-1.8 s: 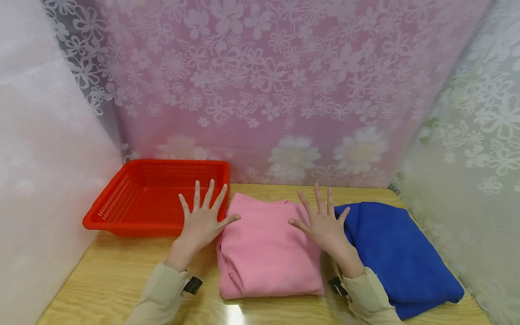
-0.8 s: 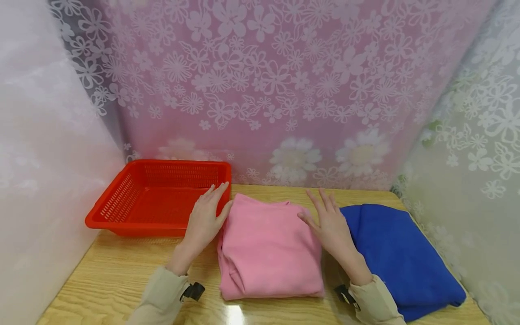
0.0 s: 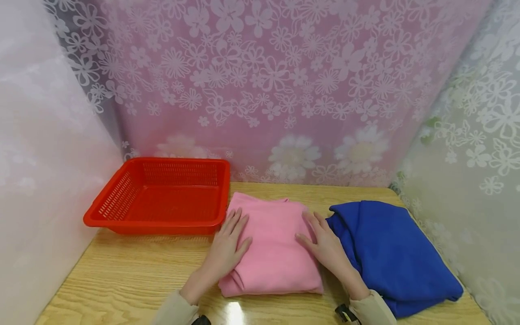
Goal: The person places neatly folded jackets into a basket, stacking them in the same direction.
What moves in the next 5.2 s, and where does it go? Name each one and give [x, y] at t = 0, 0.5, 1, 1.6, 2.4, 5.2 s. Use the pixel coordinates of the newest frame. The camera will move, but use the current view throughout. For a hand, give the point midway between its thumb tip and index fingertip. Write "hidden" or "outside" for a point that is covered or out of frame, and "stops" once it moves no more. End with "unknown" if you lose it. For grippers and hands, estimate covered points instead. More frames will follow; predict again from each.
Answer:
folded pink jacket: [271, 245] [270, 245] [269, 245] [270, 248] [296, 228] [173, 193]
left hand: [256, 226] [241, 231] [233, 229] [234, 230] [250, 207] [145, 176]
right hand: [306, 222] [305, 227] [307, 228] [313, 229] [352, 209] [203, 198]

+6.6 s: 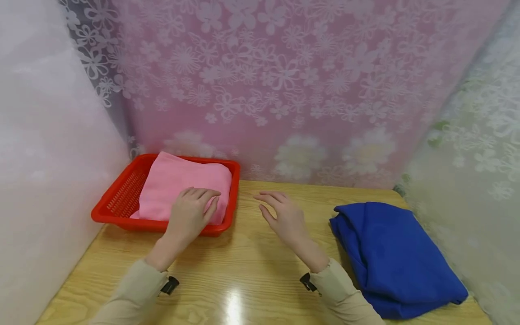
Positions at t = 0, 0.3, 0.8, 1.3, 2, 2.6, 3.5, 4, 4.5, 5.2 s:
folded blue jacket: [398, 255] [398, 255] [398, 255] [398, 255] [395, 256] [384, 256] [361, 251] [345, 248] [330, 243] [309, 241]
left hand: [225, 197] [259, 202] [300, 210] [349, 225] unknown
right hand: [262, 201] [298, 201] [383, 210] [428, 228] [429, 245] [414, 245] [389, 240] [375, 236] [359, 234] [339, 233]

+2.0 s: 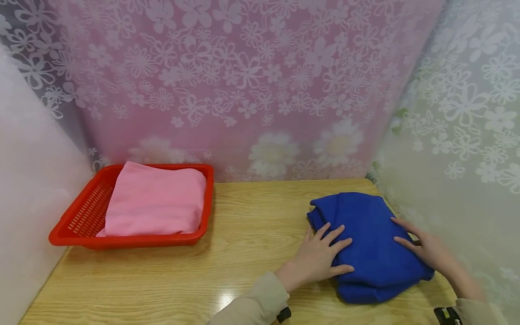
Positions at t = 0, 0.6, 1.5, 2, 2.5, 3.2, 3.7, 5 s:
folded blue jacket: [367, 243] [356, 244] [334, 242] [319, 241] [304, 238] [284, 237] [275, 238] [275, 239]
right hand: [397, 229] [384, 230] [361, 228] [347, 226] [333, 225] [313, 226] [305, 229] [315, 224]

